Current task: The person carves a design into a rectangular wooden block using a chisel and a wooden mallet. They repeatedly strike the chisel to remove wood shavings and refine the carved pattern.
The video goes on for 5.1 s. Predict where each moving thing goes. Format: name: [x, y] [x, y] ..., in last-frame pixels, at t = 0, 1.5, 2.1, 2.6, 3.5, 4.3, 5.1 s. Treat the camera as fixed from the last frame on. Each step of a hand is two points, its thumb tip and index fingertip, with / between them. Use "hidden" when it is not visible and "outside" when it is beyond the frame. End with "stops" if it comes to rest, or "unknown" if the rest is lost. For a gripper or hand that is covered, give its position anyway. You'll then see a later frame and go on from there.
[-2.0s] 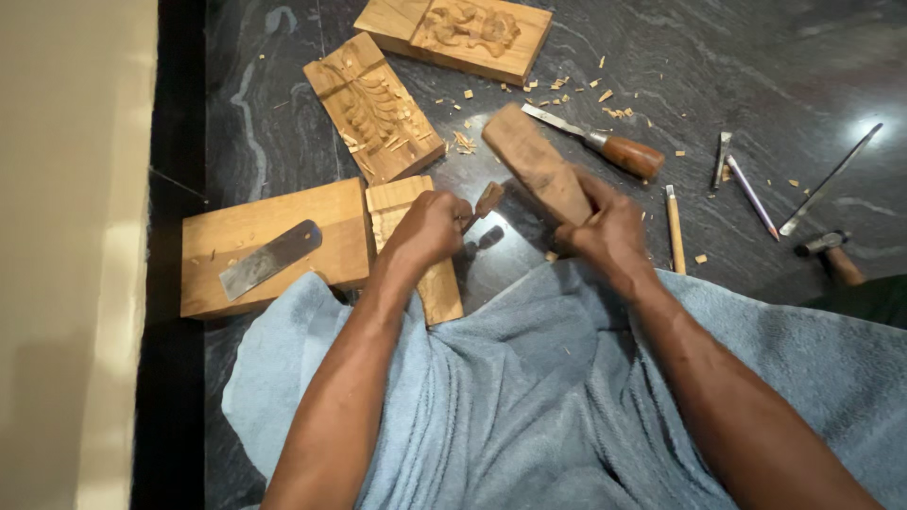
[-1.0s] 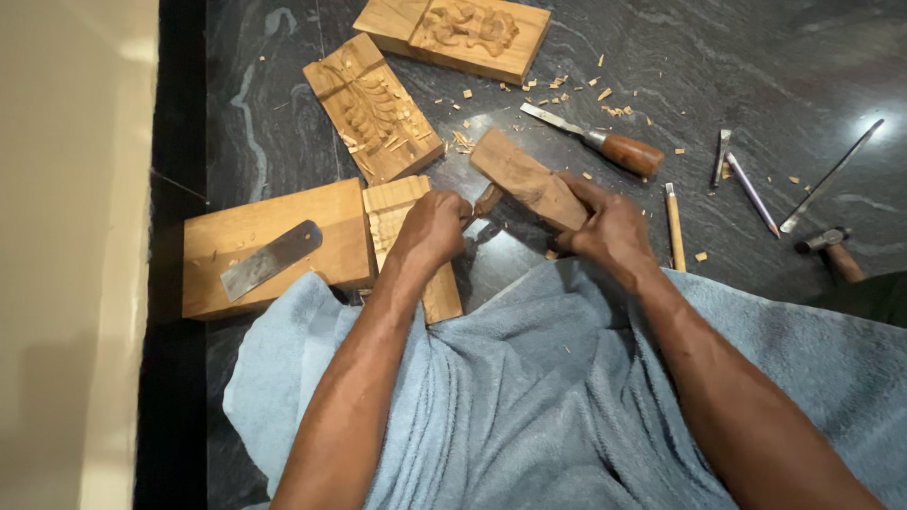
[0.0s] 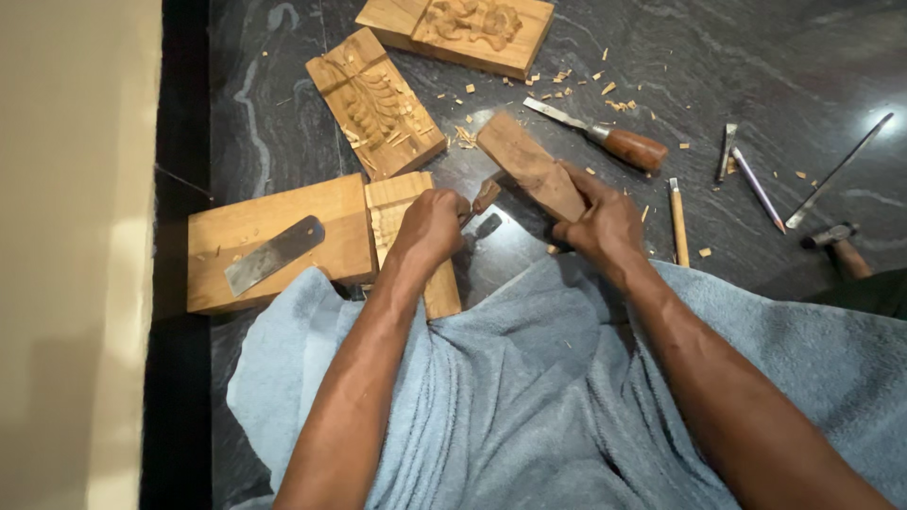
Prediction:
wooden mallet: [541, 177] [543, 189] [554, 209] [579, 174] [555, 193] [549, 207] [547, 191]
small wooden-handled carving chisel: [476, 207] [319, 151] [449, 202] [462, 204] [476, 209] [334, 155] [303, 185]
left hand: [451, 232]/[461, 220] [341, 160]/[336, 153] [438, 224]/[443, 213] [445, 227]/[453, 216] [461, 221]/[459, 215] [355, 165]/[352, 154] [326, 187]/[309, 171]
right hand: [557, 235]/[562, 168] [547, 225]/[564, 183] [550, 247]/[577, 203] [566, 214]/[579, 176] [552, 245]/[555, 188] [550, 243]/[556, 200] [432, 284]/[448, 257]

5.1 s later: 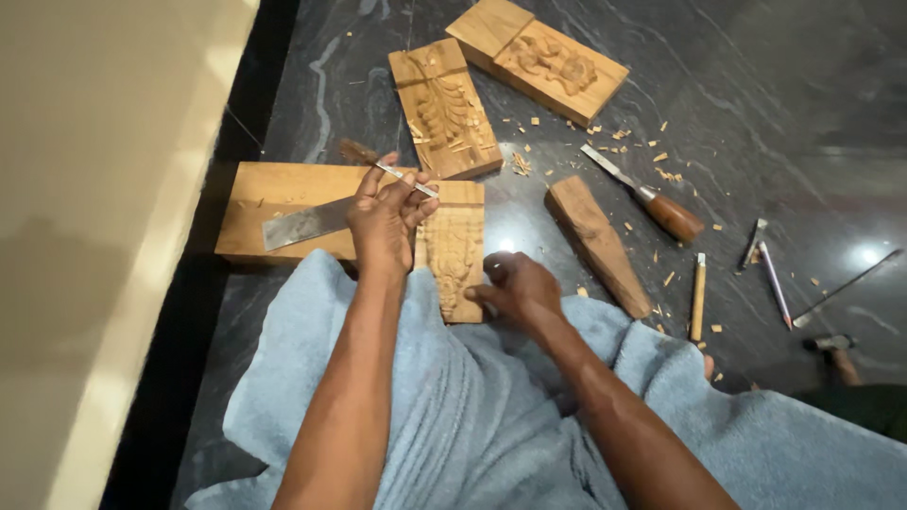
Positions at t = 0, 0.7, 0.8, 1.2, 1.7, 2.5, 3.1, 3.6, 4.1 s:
wooden mallet: [599, 245] [599, 245] [599, 245] [599, 245] [599, 245] [602, 229] [636, 251] [649, 271] [647, 267]
small wooden-handled carving chisel: [387, 169] [389, 157] [392, 160] [393, 159] [386, 159] [405, 151] [575, 215] [571, 218] [565, 221]
pale partly carved wooden block: [451, 252] [461, 245] [472, 235] [484, 226] [481, 246] [480, 229] stops
left hand: [410, 178]/[394, 157] [412, 169]/[396, 149] [415, 167]/[400, 149] [415, 167]/[401, 148] [410, 166]/[392, 146] [413, 154]/[419, 150] [585, 209]/[592, 187] [608, 219]/[616, 187] [602, 221]/[598, 186]
right hand: [471, 296]/[489, 274] [460, 293]/[498, 233] [485, 284]/[514, 219] [485, 288]/[529, 219] [529, 283]/[527, 219] [595, 269]/[622, 224] [626, 282]/[630, 268] [632, 293]/[631, 287] [627, 289]/[626, 281]

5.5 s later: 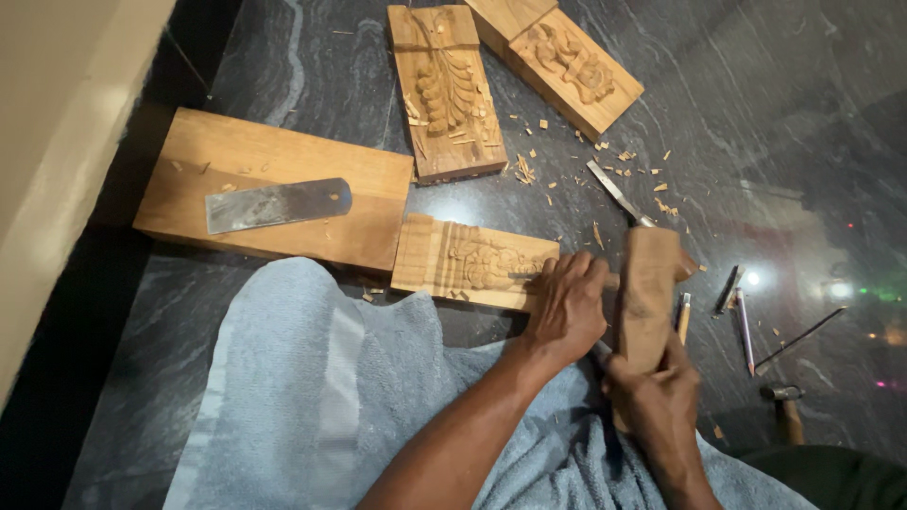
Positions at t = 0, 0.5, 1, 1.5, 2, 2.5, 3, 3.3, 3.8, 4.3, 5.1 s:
wooden mallet: [645, 319] [640, 320] [652, 314] [640, 313] [651, 309] [642, 308] [656, 307] [645, 306] [650, 304] [649, 301] [637, 295]
small wooden-handled carving chisel: [564, 278] [562, 280] [563, 275] [558, 276] [558, 274] [558, 274] [562, 275] [560, 273] [556, 272] [553, 270] [545, 256]
left hand: [592, 293]/[601, 280] [588, 298]/[601, 285] [592, 293]/[601, 281] [588, 292]/[595, 280] [585, 288]/[593, 279] [586, 293]/[593, 280] [585, 289]/[595, 276] [581, 287]/[593, 276] [578, 284]/[591, 267] [575, 284]/[590, 268] [562, 252]/[568, 243]
right hand: [607, 356]/[627, 328] [605, 356]/[625, 331] [612, 354]/[634, 325] [607, 350]/[629, 324] [610, 349]/[629, 324] [608, 351]/[628, 326] [617, 347]/[643, 319] [608, 347]/[640, 309] [612, 348]/[647, 308] [605, 349]/[649, 299] [612, 347]/[676, 285]

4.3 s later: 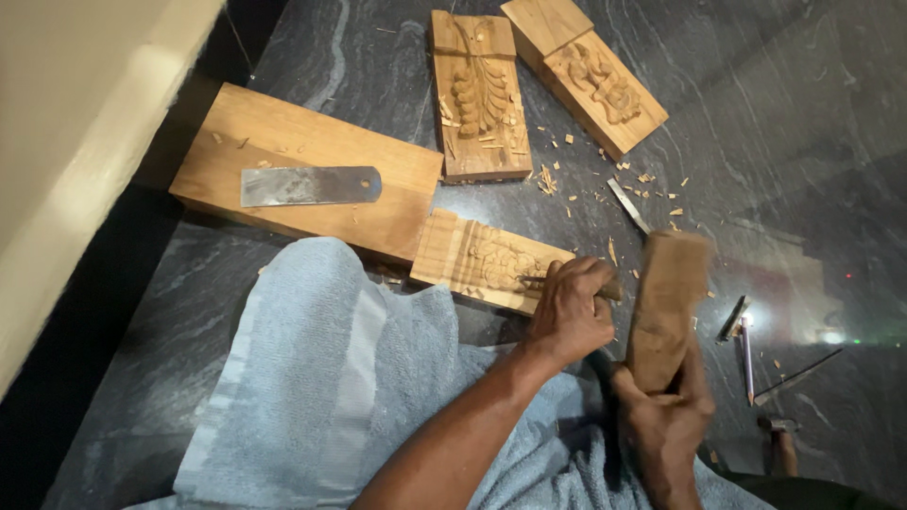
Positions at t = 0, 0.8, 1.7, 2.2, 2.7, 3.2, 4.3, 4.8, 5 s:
wooden mallet: [663, 324] [653, 318] [709, 317] [678, 308] [696, 306] [689, 305] [673, 300] [656, 303] [656, 302]
small wooden-handled carving chisel: [571, 285] [569, 270] [580, 272] [579, 270] [582, 274] [582, 268] [578, 268] stops
left hand: [592, 301]/[608, 287] [586, 268]/[594, 259] [609, 282]/[610, 269] [605, 277]/[611, 267] [610, 287]/[618, 276] [604, 282]/[612, 270] stops
right hand: [617, 366]/[662, 323] [623, 365]/[692, 311] [657, 353]/[681, 333] [642, 348]/[689, 304] [650, 347]/[683, 317] [644, 347]/[681, 311] [634, 349]/[665, 307] [636, 349]/[672, 301] [632, 350]/[666, 308]

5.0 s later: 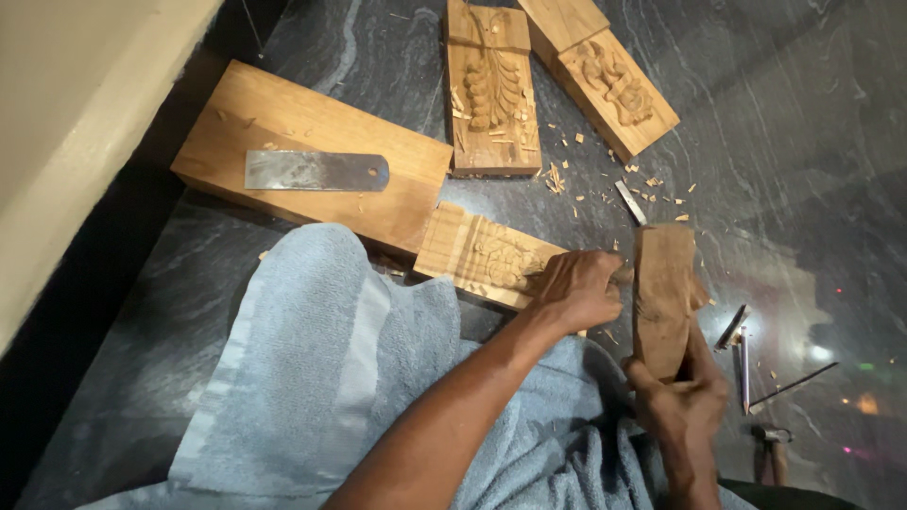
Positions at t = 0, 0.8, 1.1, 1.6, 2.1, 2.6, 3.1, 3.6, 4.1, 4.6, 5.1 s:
wooden mallet: [663, 313] [663, 293] [739, 319] [705, 318] [669, 316] [691, 315] [690, 326] [699, 341] [691, 338] stops
small wooden-handled carving chisel: [581, 275] [584, 264] [603, 299] [584, 283] [581, 279] [586, 255] [495, 231] [495, 257] [507, 273] [490, 259] [503, 263]
left hand: [608, 289]/[614, 276] [602, 269]/[615, 257] [632, 305]/[642, 304] [611, 295]/[619, 287] [609, 284]/[613, 282] [612, 241]/[614, 225] [508, 244]/[497, 237] [509, 270]/[510, 279] [526, 285]/[519, 281] [506, 272]/[511, 275] [514, 279]/[516, 281]
right hand: [636, 360]/[672, 320] [645, 347]/[722, 291] [683, 357]/[734, 317] [662, 360]/[714, 312] [648, 360]/[719, 305] [650, 359]/[720, 309] [657, 370]/[698, 326] [662, 383]/[715, 332] [654, 383]/[704, 337] stops

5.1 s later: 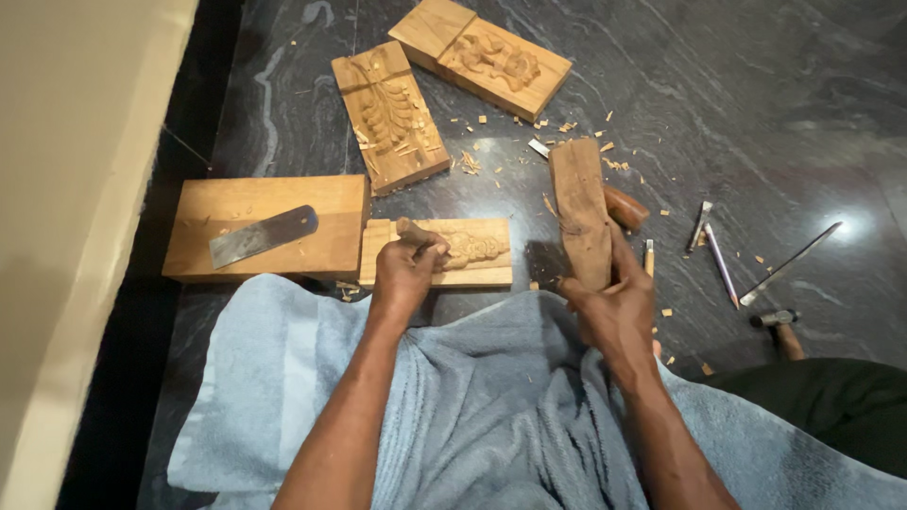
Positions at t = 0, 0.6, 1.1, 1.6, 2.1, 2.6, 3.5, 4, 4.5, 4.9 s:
wooden mallet: [584, 227] [580, 187] [501, 163] [459, 226] [537, 194] [561, 187] [472, 212] [547, 203] [541, 233] [545, 252]
small wooden-handled carving chisel: [424, 238] [425, 240] [427, 240] [438, 254] [399, 230] [421, 240] [444, 244] [389, 223] [401, 224] [379, 217]
left hand: [439, 246]/[444, 248] [441, 249]/[443, 249] [445, 252]/[446, 249] [450, 260]/[450, 254] [419, 230]/[428, 227] [441, 247]/[447, 248] [455, 248]/[456, 243] [407, 219]/[417, 216] [422, 228]/[427, 226] [398, 215]/[402, 209]
right hand: [563, 281]/[605, 219] [565, 262]/[635, 169] [524, 249]/[553, 140] [516, 264]/[481, 203] [550, 262]/[579, 174] [572, 261]/[606, 171] [530, 250]/[503, 175] [536, 261]/[565, 193] [534, 275]/[553, 249] [458, 286]/[455, 240]

